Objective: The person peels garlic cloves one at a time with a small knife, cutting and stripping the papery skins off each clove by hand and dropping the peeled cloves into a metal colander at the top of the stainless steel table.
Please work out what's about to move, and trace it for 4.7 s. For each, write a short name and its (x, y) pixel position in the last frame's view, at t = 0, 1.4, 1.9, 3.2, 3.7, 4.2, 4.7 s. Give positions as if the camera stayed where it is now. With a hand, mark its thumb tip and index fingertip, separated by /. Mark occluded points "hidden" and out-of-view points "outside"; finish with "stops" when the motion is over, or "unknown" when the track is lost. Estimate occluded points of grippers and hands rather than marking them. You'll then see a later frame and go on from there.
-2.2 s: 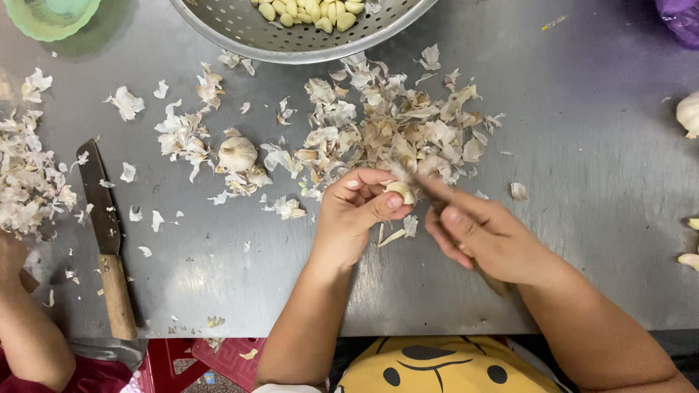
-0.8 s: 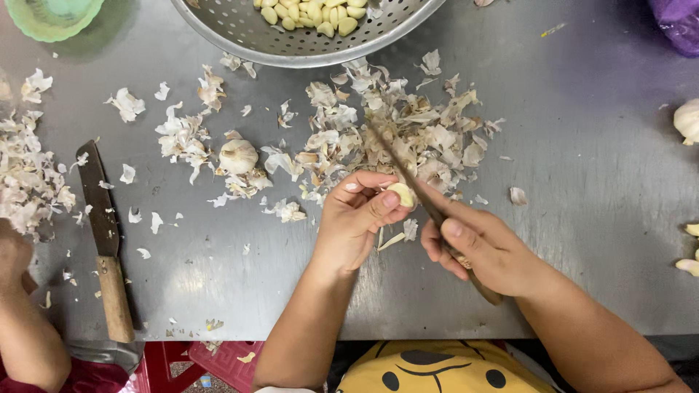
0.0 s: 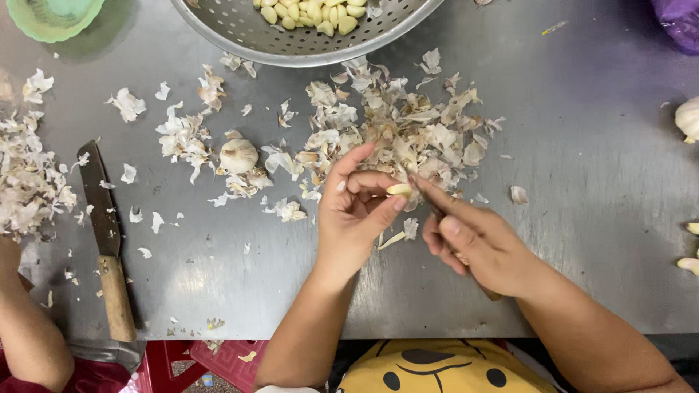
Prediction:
wooden-handled knife: (437, 211) (500, 132) (457, 167) (482, 154) (419, 227) (413, 242) (409, 220)
garlic bulb: (435, 171) (435, 171) (438, 176) (417, 151) (392, 190) (391, 202) (387, 188)
left hand: (400, 202)/(368, 146) (386, 102)/(378, 57) (401, 166)/(401, 147) (446, 174)/(427, 135) (357, 160)/(405, 174) (378, 171)/(400, 175) (368, 180)/(392, 178)
right hand: (451, 223)/(422, 184) (506, 135)/(509, 88) (428, 193)/(442, 134) (501, 162)/(462, 141) (425, 242)/(421, 177) (415, 261)/(416, 185) (405, 239)/(410, 181)

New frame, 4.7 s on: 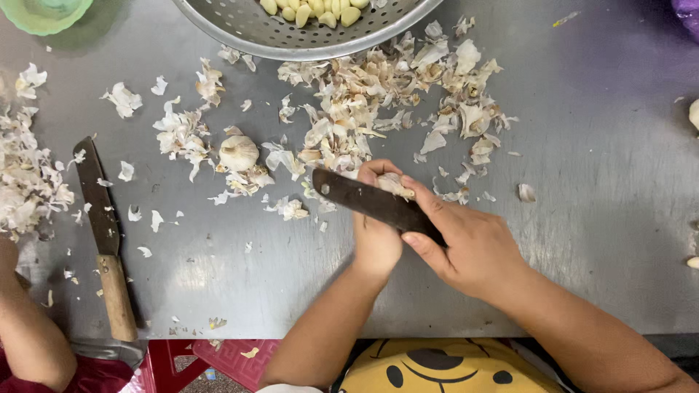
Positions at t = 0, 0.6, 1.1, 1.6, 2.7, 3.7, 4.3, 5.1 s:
wooden-handled knife: (413, 218) (524, 122) (487, 191) (416, 237) (448, 196) (492, 145) (422, 212) (461, 183)
garlic bulb: (391, 186) (393, 197) (403, 194) (397, 202) (417, 272) stops
left hand: (371, 177)/(395, 175) (364, 160)/(406, 180) (382, 165)/(410, 166) (377, 173)/(399, 181) (412, 202)/(411, 172) (412, 189)/(418, 170) (407, 197)/(411, 181) (423, 202)/(421, 173)
right hand: (409, 237)/(414, 178) (539, 128)/(498, 163) (460, 198)/(466, 130) (421, 256)/(419, 181) (461, 193)/(425, 185) (461, 183)/(462, 138) (424, 231)/(427, 175) (491, 190)/(448, 183)

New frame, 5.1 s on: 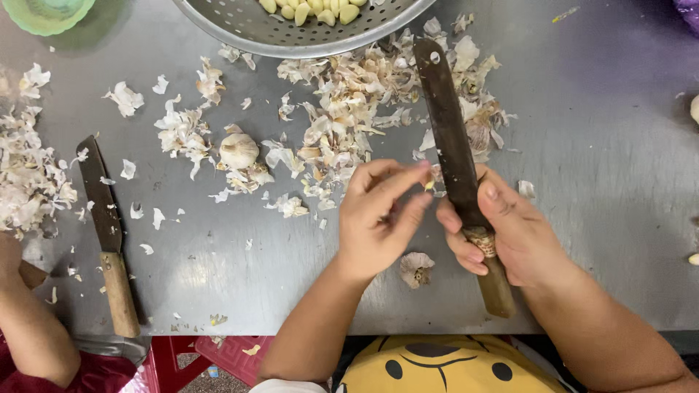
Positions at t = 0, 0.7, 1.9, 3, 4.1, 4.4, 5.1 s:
wooden-handled knife: (461, 180) (453, 176) (439, 201) (454, 188) (449, 193) (460, 179) (512, 140)
slender garlic clove: (427, 182) (408, 174) (405, 187) (408, 185) (409, 188) (440, 188) (415, 194)
left hand: (423, 199)/(420, 171) (405, 183)/(409, 155) (415, 195)/(405, 172) (402, 193)/(405, 170) (405, 188)/(406, 173) (420, 201)/(415, 163) (418, 208)/(408, 189)
right hand: (491, 187)/(448, 181) (467, 192)/(447, 152) (463, 211)/(420, 180) (482, 204)/(433, 197) (469, 211)/(440, 170) (480, 201)/(455, 157) (532, 155)/(490, 152)

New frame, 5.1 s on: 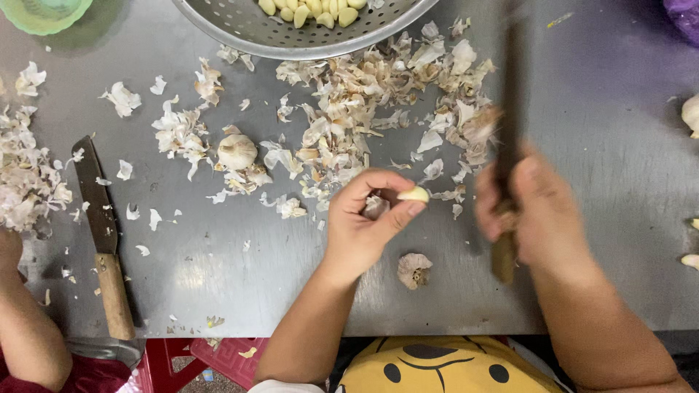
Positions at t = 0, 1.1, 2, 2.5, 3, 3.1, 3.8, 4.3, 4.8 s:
wooden-handled knife: (508, 142) (453, 175) (434, 218) (448, 205) (432, 213) (431, 213) (457, 192) (456, 180) (418, 215)
plump garlic clove: hidden (405, 170) (428, 194) (425, 208) (401, 197) (401, 199) (416, 184) (392, 181) (412, 189)
left hand: (416, 210)/(406, 191) (409, 183)/(407, 155) (419, 217)/(414, 197) (425, 223)/(424, 197) (408, 209)/(397, 188) (410, 212)/(397, 192) (404, 205)/(406, 165) (382, 191)/(394, 159) (400, 205)/(398, 179)
right hand: (528, 157)/(487, 154) (463, 192)/(445, 152) (441, 236)/(436, 190) (479, 228)/(441, 213) (455, 235)/(427, 187) (448, 240)/(426, 191) (487, 200)/(442, 193) (476, 192)/(459, 144) (434, 235)/(422, 179)

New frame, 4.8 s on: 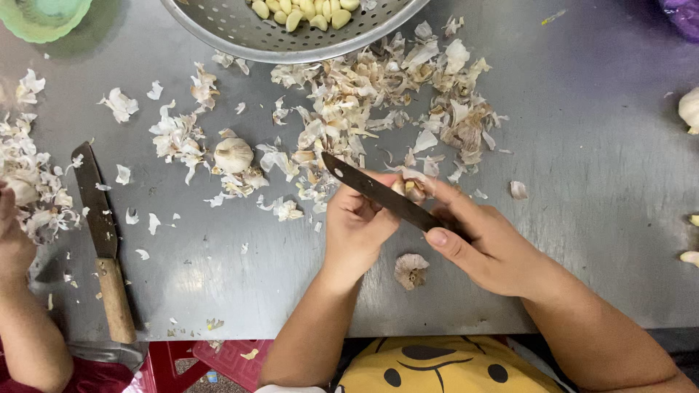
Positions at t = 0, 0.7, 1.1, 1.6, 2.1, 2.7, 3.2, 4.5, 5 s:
wooden-handled knife: (415, 215) (436, 193) (454, 198) (430, 206) (430, 214) (423, 205) (456, 191) (473, 156) (433, 216)
plump garlic clove: (408, 189) (412, 197) (403, 188) (400, 188) (403, 191) (392, 186) (383, 182) (391, 174) (403, 185)
left hand: (397, 205)/(395, 179) (413, 197)/(389, 145) (409, 197)/(400, 174) (406, 199)/(394, 185) (401, 198)/(396, 173) (398, 194)/(401, 170) (390, 192)/(381, 168) (382, 181)/(393, 157) (404, 197)/(393, 181)
right hand: (431, 235)/(418, 179) (469, 205)/(417, 196) (457, 196)/(438, 152) (452, 214)/(411, 200) (453, 230)/(423, 178) (438, 225)/(417, 181) (461, 209)/(442, 157) (497, 166)/(458, 193) (446, 217)/(411, 183)

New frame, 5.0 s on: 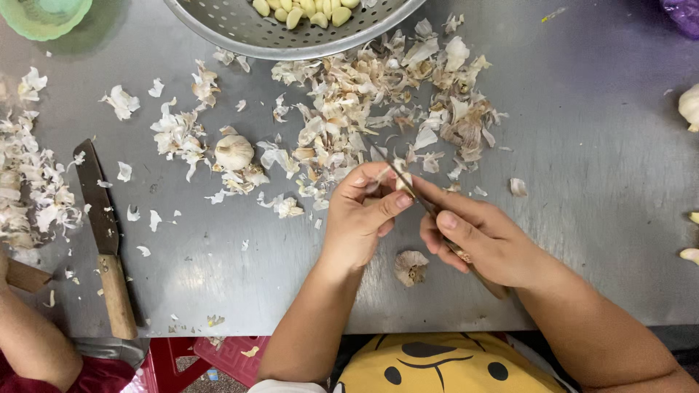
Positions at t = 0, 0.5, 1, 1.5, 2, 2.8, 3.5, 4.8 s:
wooden-handled knife: (433, 213) (442, 209) (448, 180) (422, 204) (431, 202) (435, 191) (456, 162) (421, 203)
unpeeled garlic clove: hidden hidden hidden hidden hidden hidden (320, 78) (410, 179)
left hand: (404, 195)/(393, 179) (398, 187)/(397, 173) (396, 191)/(403, 177) (401, 193)/(403, 163) (402, 192)/(400, 164) (401, 190)/(404, 159) (300, 49)/(300, 21) (407, 202)/(402, 179)
right hand: (446, 215)/(411, 180) (447, 216)/(422, 170) (467, 194)/(429, 167) (440, 222)/(419, 180) (447, 218)/(421, 180) (454, 202)/(422, 168) (471, 159)/(449, 125) (438, 225)/(425, 175)

